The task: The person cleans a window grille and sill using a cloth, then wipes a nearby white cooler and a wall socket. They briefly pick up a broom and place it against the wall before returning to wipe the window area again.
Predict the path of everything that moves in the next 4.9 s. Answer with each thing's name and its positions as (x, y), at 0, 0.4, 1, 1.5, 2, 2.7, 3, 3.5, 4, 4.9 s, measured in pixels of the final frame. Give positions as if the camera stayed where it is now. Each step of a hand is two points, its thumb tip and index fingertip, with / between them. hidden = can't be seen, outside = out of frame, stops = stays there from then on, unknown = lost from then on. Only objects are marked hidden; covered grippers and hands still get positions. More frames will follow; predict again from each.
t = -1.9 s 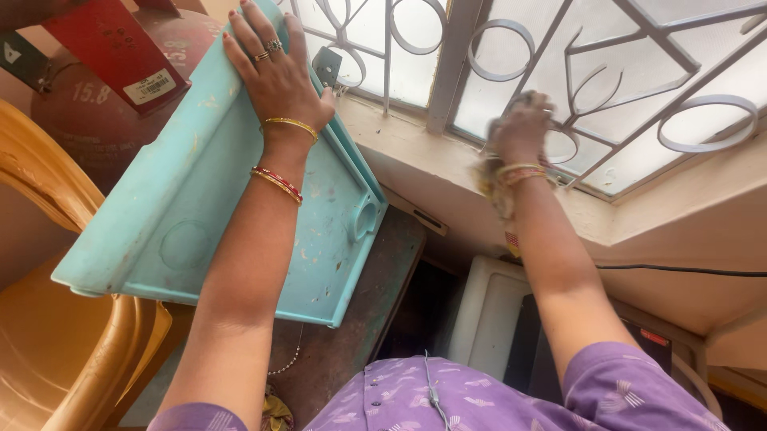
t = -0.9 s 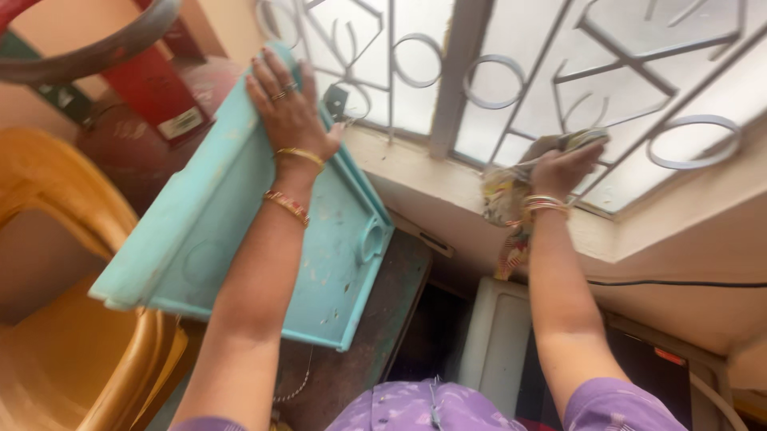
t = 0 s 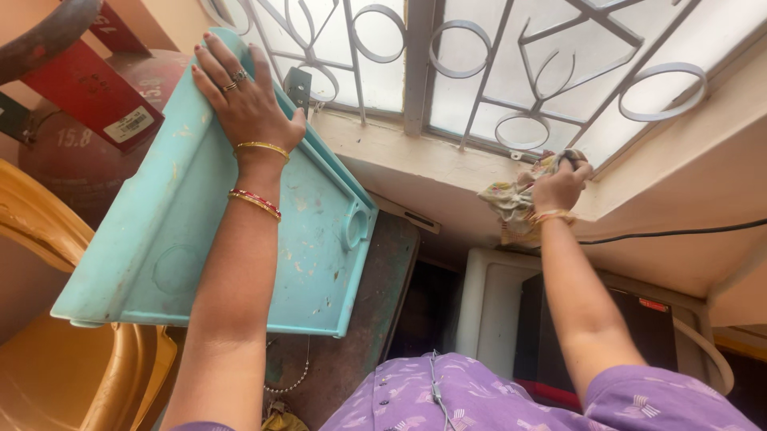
yellow and red checked cloth: (527, 195) (508, 173) (496, 174) (544, 195) (510, 173) (485, 180) (490, 190) (513, 197) (513, 203) (521, 196)
right hand: (542, 161)/(550, 154) (491, 138)/(495, 125) (517, 155)/(524, 138) (525, 176)/(525, 153) (535, 141)/(557, 129) (462, 160)/(478, 137) (480, 165)/(500, 146) (531, 179)/(551, 162) (496, 190)/(495, 182) (494, 173)/(512, 164)

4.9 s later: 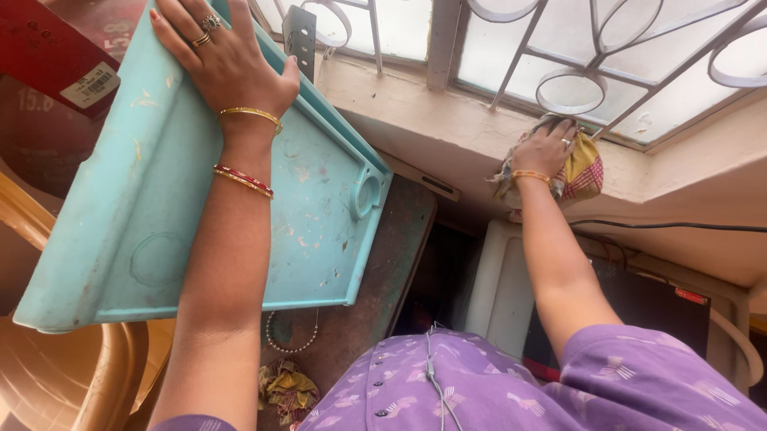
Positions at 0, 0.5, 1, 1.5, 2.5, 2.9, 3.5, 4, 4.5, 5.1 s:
yellow and red checked cloth: (555, 164) (518, 149) (527, 154) (457, 9) outside (436, 52) outside (510, 47) (502, 82) (521, 229)
left hand: (280, 57)/outside (277, 59)/outside (280, 57)/outside (277, 56)/outside (374, 165)/(340, 100) (343, 297)/(320, 258) (336, 316)/(321, 284) (338, 322)/(326, 291) (331, 348)/(319, 317) (336, 395)/(332, 360)
right hand: (525, 136)/(549, 125) (488, 125)/(504, 106) (496, 127)/(506, 115) outside outside (416, 41)/(421, 22) outside (481, 36)/(486, 35) (493, 58)/(508, 14) (550, 186)/(558, 151)

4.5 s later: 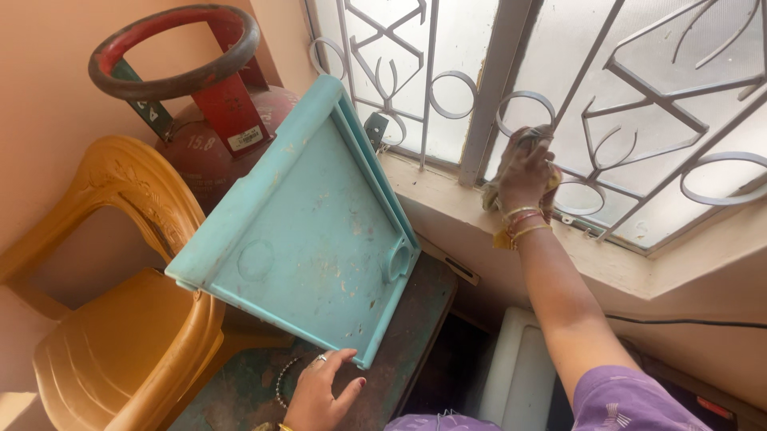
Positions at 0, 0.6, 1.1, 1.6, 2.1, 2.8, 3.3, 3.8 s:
yellow and red checked cloth: (523, 182) (539, 295) (669, 267) (702, 206) (640, 242) (666, 238) (610, 217) (676, 235)
left hand: (359, 380)/(352, 350) outside/(355, 399) (406, 406)/(406, 373) (596, 258)/(606, 229) (663, 82)/(620, 30) (660, 71)/(623, 30) (657, 74)/(619, 32) (655, 75)/(617, 33)
right hand: (516, 164)/(528, 137) (563, 259)/(569, 233) (730, 232)/(756, 199) (720, 177)/(745, 148) (700, 221)/(732, 209) (672, 220)/(671, 207) (672, 207)/(692, 186) (742, 193)/(766, 173)

